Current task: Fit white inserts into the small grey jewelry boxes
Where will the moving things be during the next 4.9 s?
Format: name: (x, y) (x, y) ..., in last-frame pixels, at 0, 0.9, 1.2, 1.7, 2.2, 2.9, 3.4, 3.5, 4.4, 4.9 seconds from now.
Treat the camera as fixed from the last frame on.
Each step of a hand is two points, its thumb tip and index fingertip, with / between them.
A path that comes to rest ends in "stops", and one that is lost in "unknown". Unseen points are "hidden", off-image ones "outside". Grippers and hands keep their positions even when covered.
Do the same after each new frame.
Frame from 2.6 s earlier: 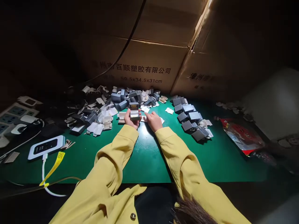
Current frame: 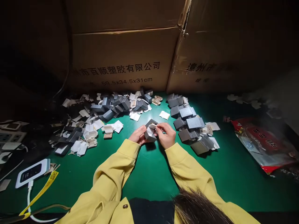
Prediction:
small grey jewelry box: (150, 131) (147, 130) (128, 124) (122, 120) (122, 120) (128, 121) (125, 123) (125, 122) (120, 121) (122, 119)
small grey jewelry box: hidden hidden (139, 108) (136, 107) (148, 107) (155, 112) stops
white folded insert: (151, 130) (146, 130) (128, 127) (123, 123) (123, 122) (129, 124) (125, 125) (126, 124) (120, 124) (123, 123)
white folded insert: hidden hidden hidden hidden hidden hidden hidden hidden (132, 110) (138, 114)
left hand: (148, 127)/(152, 127) (143, 127)/(148, 126) (124, 123)/(133, 119) (117, 121)/(125, 114) (118, 120)/(125, 115) (123, 120)/(129, 115) (120, 121)/(131, 119) (121, 121)/(130, 118) (114, 121)/(122, 115) (116, 119)/(126, 114)
right hand: (158, 127)/(156, 127) (154, 133)/(147, 125) (153, 128)/(144, 123) (143, 109)/(139, 102) (150, 111)/(150, 106) (144, 121)/(144, 120) (143, 121)/(145, 122) (144, 120)/(144, 121) (138, 112)/(134, 109) (145, 115)/(141, 109)

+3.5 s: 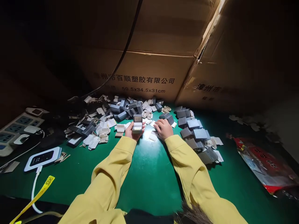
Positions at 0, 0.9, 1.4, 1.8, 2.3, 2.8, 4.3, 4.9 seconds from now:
small grey jewelry box: (137, 124) (133, 122) (135, 121) (143, 127) stops
white folded insert: (137, 126) (133, 125) (135, 125) (143, 129) stops
white folded insert: hidden (144, 115) (150, 118) (155, 130) (154, 129) (155, 129) (149, 128) (149, 127)
left hand: (134, 123)/(142, 121) (128, 122)/(135, 118) (130, 120)/(139, 118) (139, 123)/(148, 123) (141, 123)/(148, 122) (139, 121)/(146, 120) stops
right hand: (154, 125)/(154, 126) (149, 117)/(145, 115) (156, 120)/(153, 115) (155, 126)/(153, 124) (156, 122)/(155, 125) (158, 122)/(154, 124) (150, 132)/(149, 125) (149, 131)/(149, 124)

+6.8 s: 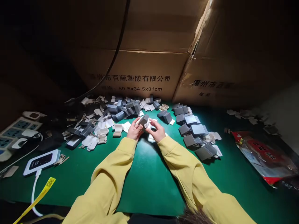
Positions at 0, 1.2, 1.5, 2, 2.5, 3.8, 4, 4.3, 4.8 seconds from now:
small grey jewelry box: (143, 122) (144, 122) (143, 123) (144, 124) (147, 124) (148, 125) (149, 125) stops
left hand: (143, 125)/(140, 118) (142, 122)/(139, 119) (140, 123)/(139, 120) (141, 124)/(140, 121) (147, 127)/(145, 122) (147, 126)/(147, 122) (147, 126)/(148, 122) stops
right hand: (146, 128)/(149, 121) (147, 131)/(146, 127) (144, 134)/(145, 129) (148, 130)/(148, 126) (149, 130)/(151, 125) (149, 129)/(149, 127) (149, 129)/(149, 128) (149, 131)/(149, 130) (148, 131)/(149, 131)

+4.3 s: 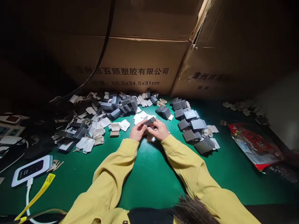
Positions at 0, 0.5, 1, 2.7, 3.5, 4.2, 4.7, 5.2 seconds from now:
small grey jewelry box: (149, 123) (149, 124) (150, 125) (151, 128) (158, 135) stops
left hand: (147, 125)/(148, 120) (147, 125)/(147, 121) (148, 126)/(148, 122) (153, 129)/(148, 128) (155, 136)/(151, 134) (155, 131)/(156, 132) (150, 128)/(156, 132) (153, 129)/(156, 130)
right hand: (148, 128)/(148, 127) (147, 129)/(148, 128) (147, 129)/(146, 129) (153, 128)/(154, 135) (157, 130)/(158, 129) (158, 130)/(159, 124) (161, 128)/(159, 124) (161, 129)/(159, 127)

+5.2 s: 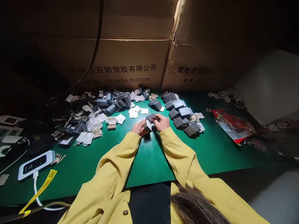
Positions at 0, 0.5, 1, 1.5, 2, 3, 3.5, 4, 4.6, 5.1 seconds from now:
small grey jewelry box: (150, 123) (151, 119) (150, 119) (161, 114) (190, 100) hidden hidden hidden hidden hidden
small grey jewelry box: (111, 110) (111, 110) (111, 110) (111, 110) (111, 110) (109, 111) (111, 111) (141, 120) stops
white folded insert: hidden hidden hidden hidden (159, 121) (144, 127) (147, 126) (153, 118) (152, 118) (150, 119)
left hand: (146, 119)/(148, 121) (149, 123)/(147, 116) (148, 124)/(147, 116) (158, 119)/(157, 111) (187, 104)/(192, 94) (114, 116)/(108, 111) (115, 113)/(112, 112) (135, 117)/(140, 119) (136, 117)/(141, 117) (134, 116)/(144, 119)

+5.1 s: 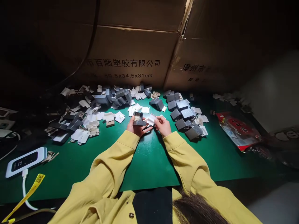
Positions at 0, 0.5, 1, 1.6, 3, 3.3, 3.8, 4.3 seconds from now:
small grey jewelry box: (139, 120) (146, 124) (147, 124) (148, 125) (150, 125) (150, 127) (147, 125) (108, 118)
white folded insert: (151, 119) (154, 119) (148, 126) (147, 127) (147, 127) (148, 128) (147, 126) (111, 120)
left hand: (134, 115)/(144, 118) (139, 118)/(149, 120) (142, 118)/(150, 120) (144, 120)/(151, 119) (146, 121)/(150, 120) (148, 123)/(152, 123) (141, 119)/(147, 118) (103, 114)/(114, 109)
right hand: (154, 119)/(155, 119) (157, 117)/(158, 119) (151, 124)/(151, 125) (150, 126)/(148, 126) (149, 126)/(146, 125) (148, 129)/(146, 126) (156, 121)/(151, 119) (126, 122)/(126, 118)

